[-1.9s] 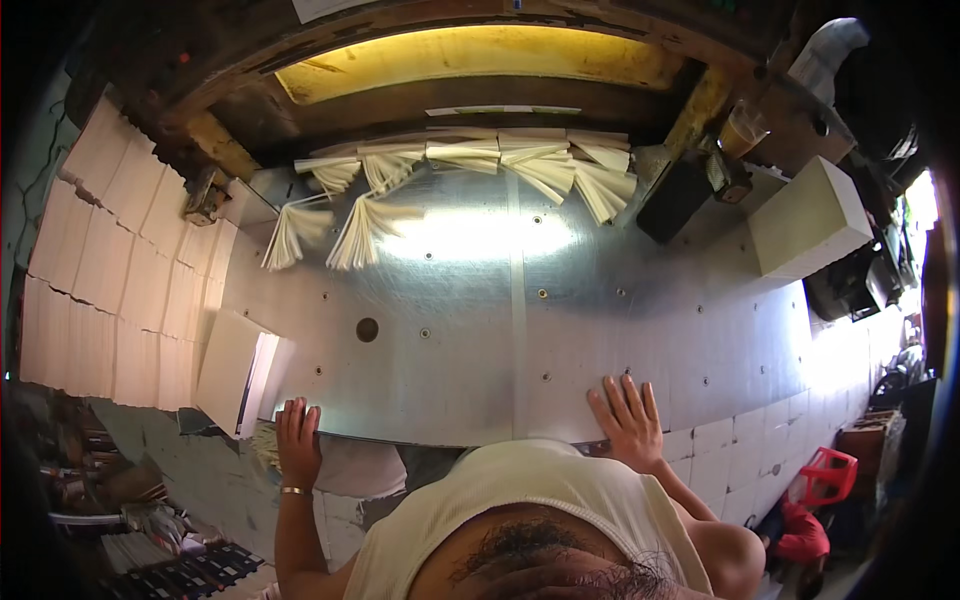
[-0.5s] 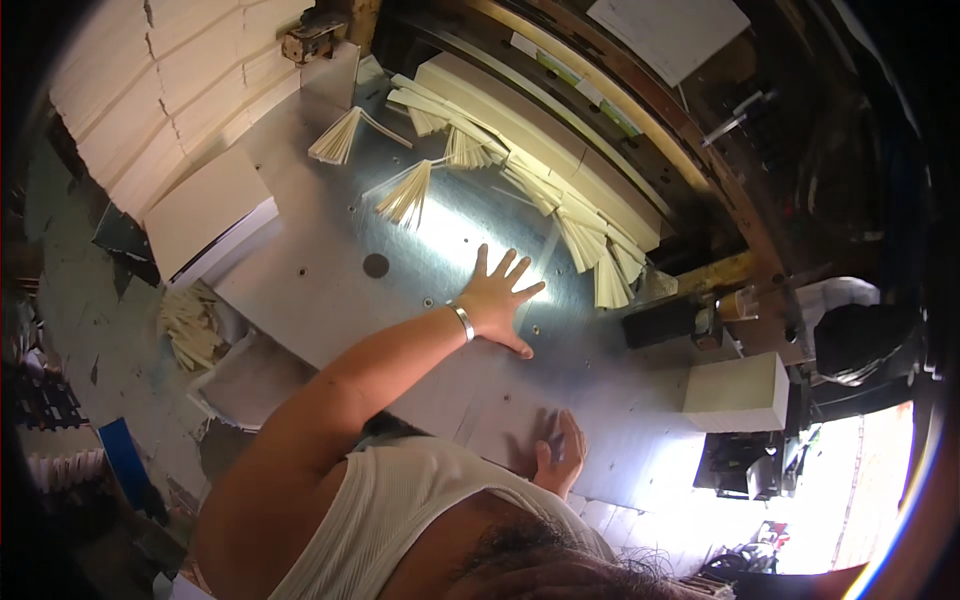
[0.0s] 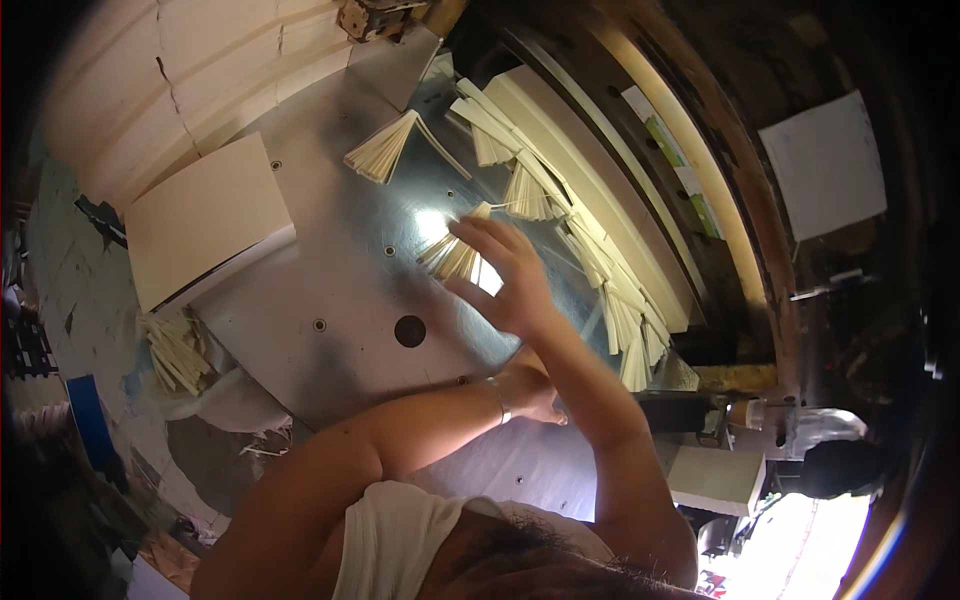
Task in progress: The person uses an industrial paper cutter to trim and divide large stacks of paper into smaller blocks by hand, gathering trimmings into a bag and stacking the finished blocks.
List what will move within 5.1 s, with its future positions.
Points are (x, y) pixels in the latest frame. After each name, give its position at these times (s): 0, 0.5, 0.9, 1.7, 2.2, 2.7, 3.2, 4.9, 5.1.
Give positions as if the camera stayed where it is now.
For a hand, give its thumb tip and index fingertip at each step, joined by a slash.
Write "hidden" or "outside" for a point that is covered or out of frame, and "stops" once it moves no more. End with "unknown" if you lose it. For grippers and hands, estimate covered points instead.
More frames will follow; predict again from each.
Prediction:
bunch of cream paper trimmings: (518, 202) (443, 140) (448, 146) (509, 186) (467, 290) (546, 229) (488, 321) (486, 347) (484, 352)
left hand: (565, 419)/(582, 366) (567, 398)/(592, 347) (569, 397)/(585, 356) (558, 409)/(582, 353) (576, 458)/(562, 443) (604, 413)/(601, 389) (561, 445)/(609, 394) (495, 417)/(533, 363) (490, 420)/(534, 359)
right hand: (451, 282)/(454, 224) (424, 128)/(442, 124) (434, 117)/(477, 89) (500, 207)/(543, 138) (483, 315)/(504, 285) (538, 256)/(572, 216) (514, 379)/(547, 357) (629, 341)/(639, 302) (639, 318)/(645, 295)

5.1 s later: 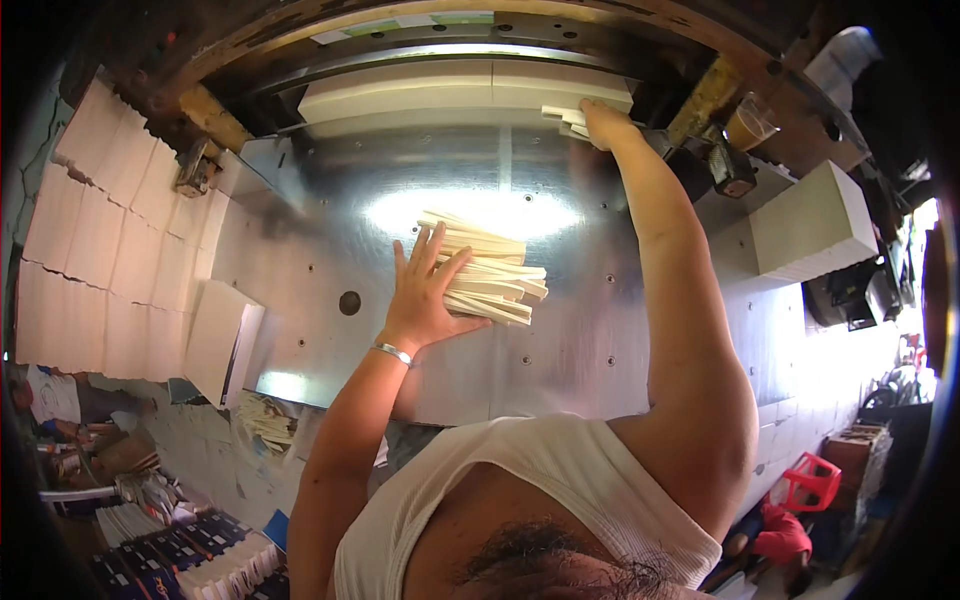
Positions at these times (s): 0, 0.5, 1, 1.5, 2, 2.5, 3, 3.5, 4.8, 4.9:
bunch of cream paper trimmings: (480, 270) (471, 278) (446, 285) (430, 303) (291, 500) (271, 563) (220, 586) (225, 507) (241, 512) (241, 512)
white woven sack: (281, 438) (281, 438) (281, 438) (281, 438) (281, 438) (281, 438) (281, 438) (281, 438) (312, 452) (311, 454)
left hand: (486, 323)/(469, 249) (485, 312)/(450, 224) (482, 289)/(442, 210) (435, 383)/(345, 375) (376, 399)/(372, 374) (329, 450)/(329, 422) (270, 449)/(272, 423) (257, 405)/(264, 408) (281, 447)/(268, 446) (281, 450)/(266, 446)
right hand: (596, 132)/(584, 110) (524, 160)/(526, 140) (493, 296)/(457, 218) (487, 298)/(452, 234) (387, 412)/(322, 385) (375, 475)/(296, 446) (357, 455)/(297, 393) (389, 412)/(344, 364) (387, 405)/(350, 376) (388, 404)/(351, 375)

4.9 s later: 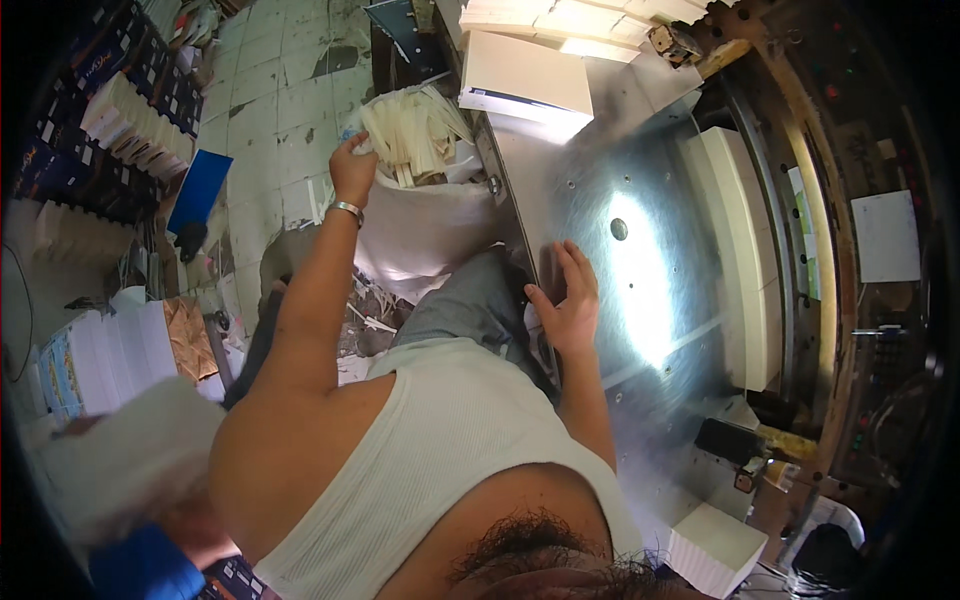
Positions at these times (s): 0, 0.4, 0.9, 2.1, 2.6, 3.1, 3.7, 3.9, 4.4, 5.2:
white woven sack: (423, 207) (420, 212) (399, 223) (396, 215) (395, 220) (376, 231) (396, 222) (385, 213) (365, 233) (394, 240)
left hand: (373, 156)/(366, 136) (375, 173)/(373, 150) (358, 190)/(352, 178) (323, 129)/(333, 125) (316, 146)/(337, 141) (250, 204)/(271, 188) (278, 193)/(294, 183) (246, 191)/(264, 180) (234, 184)/(248, 178) (450, 138)/(443, 150)
right hand: (533, 289)/(560, 247) (491, 265)/(506, 218) (449, 251)/(450, 238) (468, 257)/(462, 230) (451, 286)/(458, 265) (437, 306)/(443, 284) (483, 291)/(477, 275) (440, 302)/(431, 283) (398, 347)/(420, 330) (449, 346)/(455, 317)

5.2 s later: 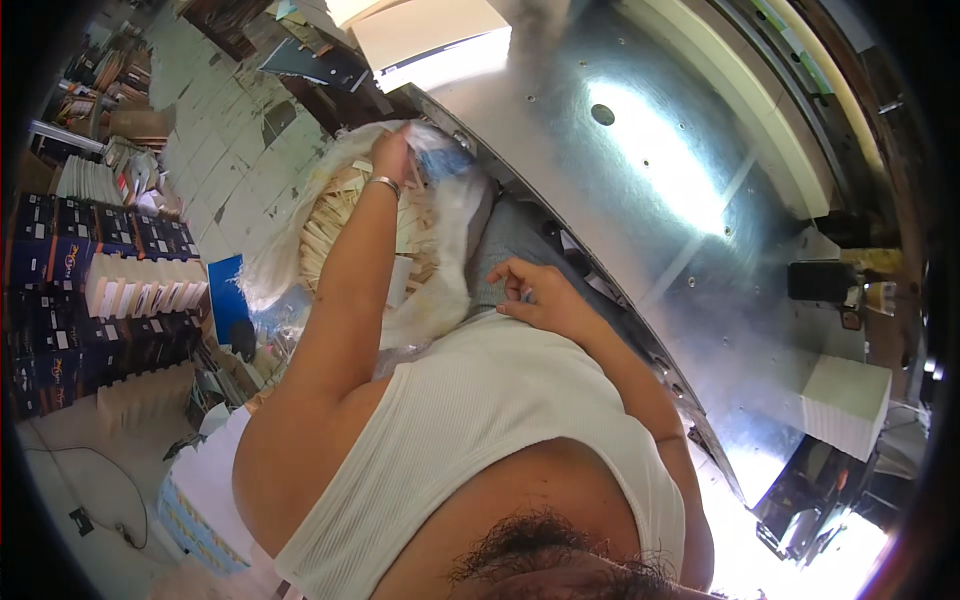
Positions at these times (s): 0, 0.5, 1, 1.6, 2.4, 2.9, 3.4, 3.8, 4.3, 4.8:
white woven sack: (413, 240) (393, 246) (401, 246) (401, 250) (388, 236) (385, 232) (386, 224) (393, 216) (393, 219) (407, 232)
left hand: (406, 124)/(407, 138) (396, 115)/(400, 117) (389, 105)/(394, 108) (347, 180)/(334, 172) (353, 238)/(327, 218) (408, 278)/(408, 238) (444, 265)/(458, 244) (444, 262)/(457, 248) (439, 268)/(453, 240) (354, 129)/(362, 142)
right hand: (501, 312)/(493, 282) (459, 273)/(423, 244) (493, 266)/(488, 267) (515, 283)/(503, 279) (507, 269)/(491, 257) (506, 272)/(491, 259) (502, 274)/(486, 264) (504, 277)/(496, 269) (499, 267)/(491, 252) (501, 257)/(488, 242)

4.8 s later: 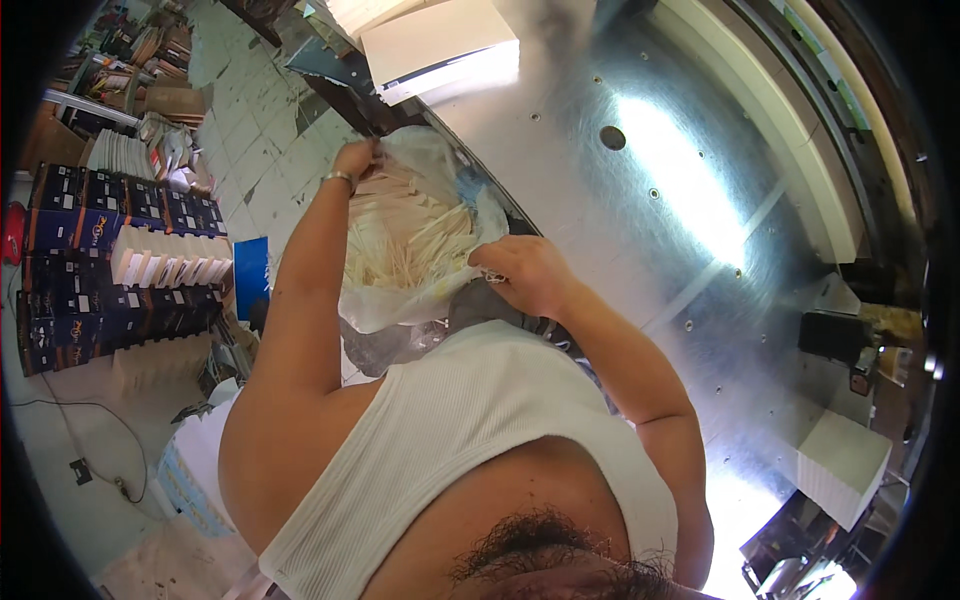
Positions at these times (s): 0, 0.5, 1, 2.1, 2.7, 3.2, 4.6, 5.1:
white woven sack: (413, 240) (394, 230) (454, 203) stops
cream paper block: (693, 27) (693, 27) (693, 27) (693, 27) (693, 27) (693, 27) (680, 6) (680, 10)
left hand: (370, 133)/(378, 145) (334, 129)/(341, 129) (214, 175)/(245, 78) outside outside unknown
right hand: (492, 279)/(477, 264) (483, 287)/(470, 251) (597, 248)/(617, 201) (632, 255)/(652, 223) (634, 256)/(655, 225) (630, 256)/(651, 225) (715, 146)/(758, 134) (718, 144)/(759, 136)

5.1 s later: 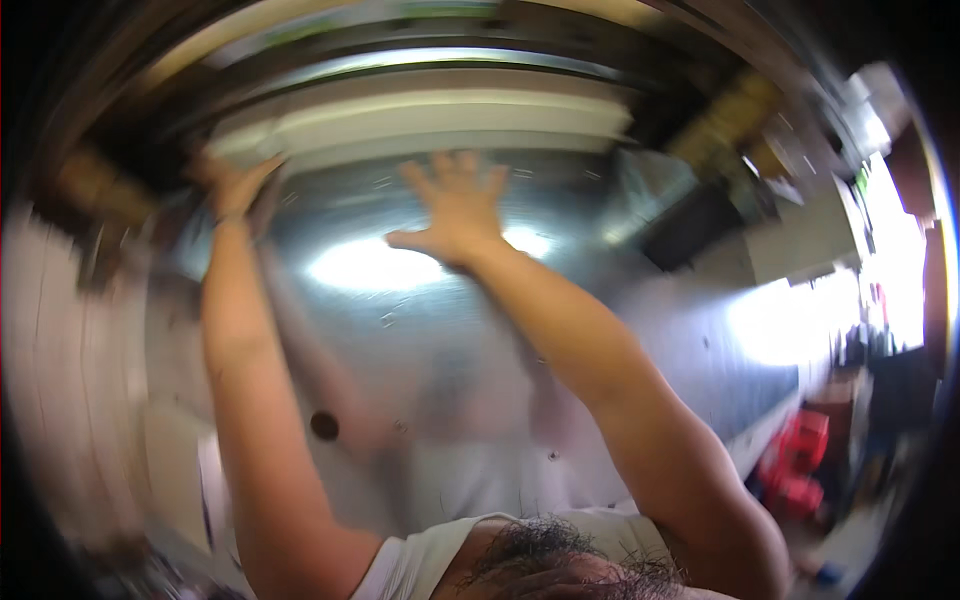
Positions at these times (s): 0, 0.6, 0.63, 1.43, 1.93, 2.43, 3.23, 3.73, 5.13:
cream paper block: (247, 142) (235, 173) (241, 168) (396, 408) (615, 414) (734, 354) (766, 292) (773, 295) (785, 311)
left hand: (277, 158)/(198, 143) (257, 202)/(165, 208) (262, 206)/(168, 210) (401, 467)/(271, 448) (549, 471)/(519, 410) (608, 468)/(623, 387) (617, 464)/(626, 375) (616, 454)/(618, 371) (571, 450)/(561, 379)
right hand: (393, 241)/(413, 164) (369, 239)/(398, 156) (376, 235)/(405, 153) (441, 283)/(437, 217) (635, 446)/(678, 400) (730, 384)/(753, 390) (769, 314)/(779, 317) (752, 313)/(787, 328) (753, 324)/(795, 343)

